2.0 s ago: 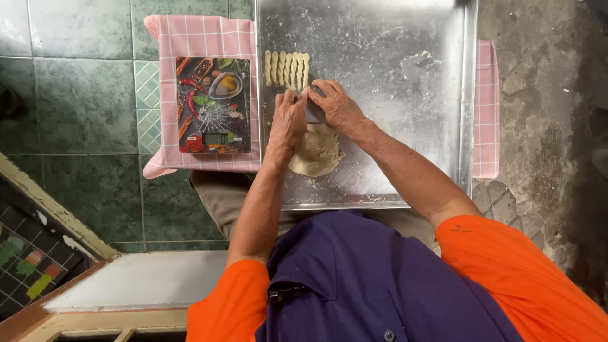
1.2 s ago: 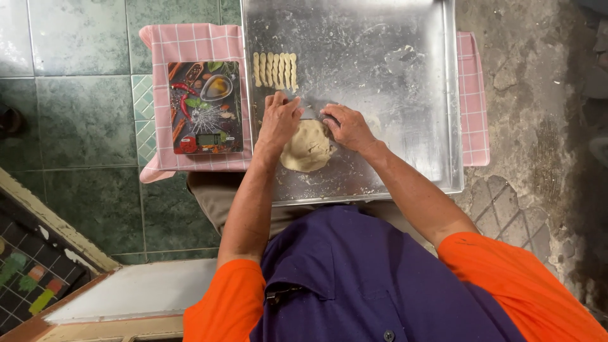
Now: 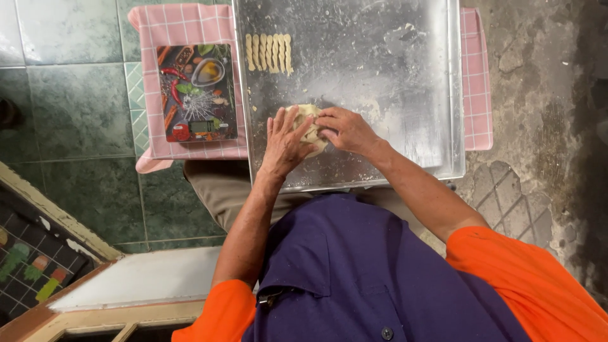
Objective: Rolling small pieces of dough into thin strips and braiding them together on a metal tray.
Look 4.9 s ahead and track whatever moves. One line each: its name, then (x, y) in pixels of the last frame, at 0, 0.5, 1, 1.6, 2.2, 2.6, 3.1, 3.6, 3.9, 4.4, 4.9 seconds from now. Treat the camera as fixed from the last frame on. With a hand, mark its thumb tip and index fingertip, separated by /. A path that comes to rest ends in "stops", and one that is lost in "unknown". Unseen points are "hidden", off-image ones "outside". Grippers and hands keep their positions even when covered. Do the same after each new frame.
small piece of dough: hidden hidden hidden hidden hidden (327, 127) (328, 128) (335, 116) (339, 122) (334, 124) (323, 125)
left hand: (317, 150)/(311, 119) (313, 137)/(313, 121) (320, 148)/(315, 119) (317, 127)/(322, 122) (307, 125)/(307, 119) (314, 127)/(315, 119) (330, 123)/(332, 117) (333, 113)/(329, 105) (338, 127)/(338, 113) (335, 123)/(334, 114) (324, 126)/(323, 116)
right hand: (320, 132)/(316, 123) (328, 143)/(322, 132) (338, 157)/(336, 156) (336, 136)/(335, 139) (322, 135)/(325, 134) (337, 122)/(333, 119) (326, 129)/(328, 122) (331, 125)/(337, 111) (337, 117)/(332, 118) (336, 117)/(333, 119) (326, 120)/(327, 117)

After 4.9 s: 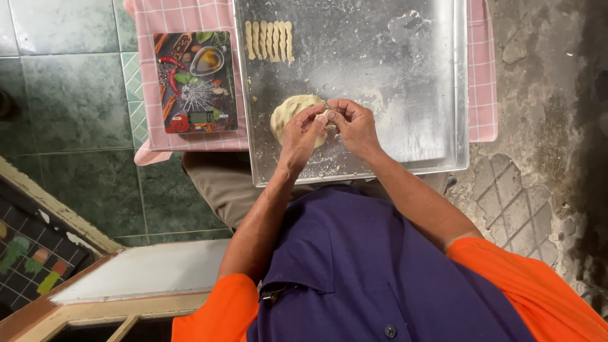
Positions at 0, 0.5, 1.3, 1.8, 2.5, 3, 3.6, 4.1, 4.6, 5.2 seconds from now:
small piece of dough: (323, 117) (274, 104) (198, 83) (198, 83) (203, 80) (311, 131) (251, 106) (200, 85) stops
left hand: (324, 117)/(323, 107) (222, 85)/(226, 92) (125, 95)/(124, 79) (139, 82)/(130, 68) (204, 84)/(200, 80) (311, 141)/(312, 133) (210, 80)/(206, 82) (134, 86)/(140, 66) (136, 90)/(147, 69) (148, 85)/(164, 68)
right hand: (326, 111)/(327, 108) (343, 105)/(349, 109) (351, 109)/(350, 110) (355, 104)/(352, 106) (357, 97)/(353, 102) (310, 132)/(310, 128) (328, 113)/(324, 115) (356, 103)/(355, 91) stops

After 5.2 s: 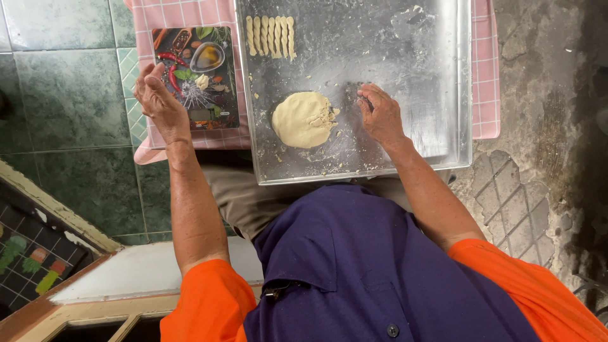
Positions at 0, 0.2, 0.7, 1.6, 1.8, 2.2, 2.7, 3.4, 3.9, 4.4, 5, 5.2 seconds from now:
small piece of dough: (201, 82) (227, 90) (304, 116) (333, 129) (335, 137) (342, 130) (345, 136) (346, 128) (355, 122) (352, 128) (352, 120) (352, 123)
left hand: (150, 81)/(165, 64) (200, 77)/(191, 75) (308, 118)/(305, 109) (325, 131)/(324, 124) (324, 136)/(331, 140) (343, 130)/(347, 132) (337, 125)/(339, 134) (339, 125)/(343, 128) (351, 125)/(353, 136) (347, 129)/(343, 135) (350, 120)/(351, 120) (348, 122)/(351, 124)
right hand: (360, 101)/(358, 93) (358, 99)/(359, 94) (314, 132)/(316, 115) (333, 130)/(330, 127) (329, 143)/(334, 120) (344, 126)/(340, 121) (344, 128)/(336, 121) (344, 128)/(343, 125) (356, 117)/(357, 115) (354, 130)/(357, 99) (352, 120)/(349, 116) (353, 121)/(352, 117)

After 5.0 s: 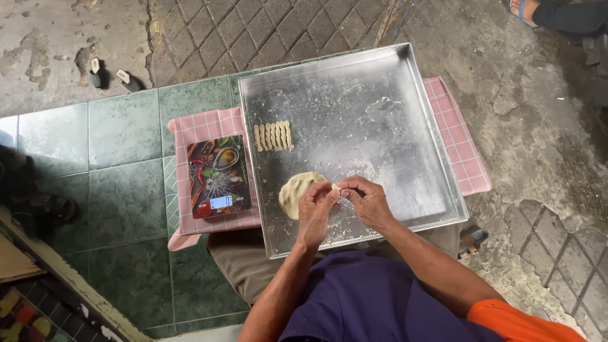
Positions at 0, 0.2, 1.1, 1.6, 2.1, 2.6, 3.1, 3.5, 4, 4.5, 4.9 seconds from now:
left hand: (337, 189)/(339, 189) (337, 191)/(340, 192) (338, 190)/(339, 189) (337, 192)/(341, 188) (338, 192)/(344, 201) (337, 191)/(342, 200) (340, 189)/(342, 186) (336, 189)/(341, 208) (345, 192)/(339, 177) stops

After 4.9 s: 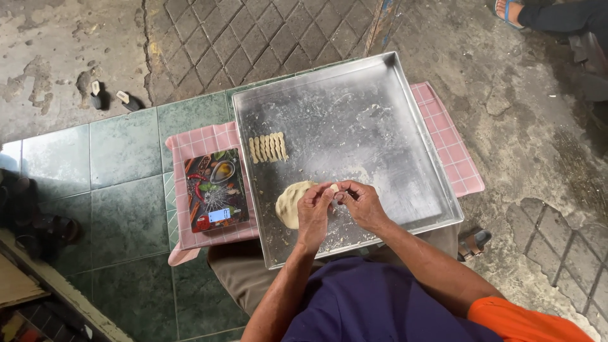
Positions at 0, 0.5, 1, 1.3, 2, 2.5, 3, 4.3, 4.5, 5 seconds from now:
left hand: (334, 188)/(334, 187) (334, 193)/(344, 196) (333, 191)/(337, 192) (332, 196)/(345, 200) (334, 198)/(332, 192) (328, 199)/(331, 195) (329, 197)/(330, 197) (325, 197)/(333, 202) (333, 202)/(338, 204) (328, 199)/(323, 193)
right hand: (334, 192)/(334, 190) (338, 189)/(343, 182) (337, 193)/(338, 188) (337, 196)/(340, 189) (339, 189)/(340, 186) (332, 204)/(337, 203) (331, 203)/(330, 191) (330, 202)/(331, 187) (333, 199)/(331, 192) (334, 203)/(332, 193)

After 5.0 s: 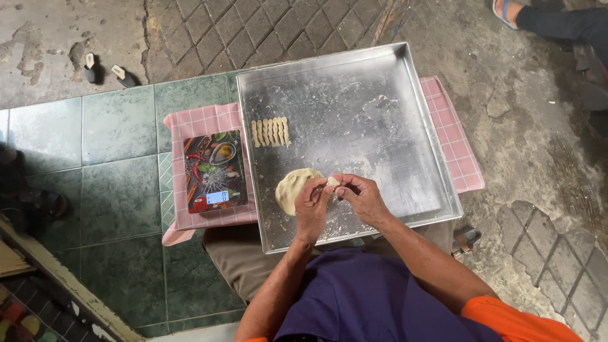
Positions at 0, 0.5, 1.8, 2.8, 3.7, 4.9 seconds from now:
left hand: (330, 185)/(326, 179) (336, 185)/(341, 189) (337, 187)/(337, 193) (329, 191)/(326, 188) (333, 190)/(338, 187) (331, 195)/(327, 181)

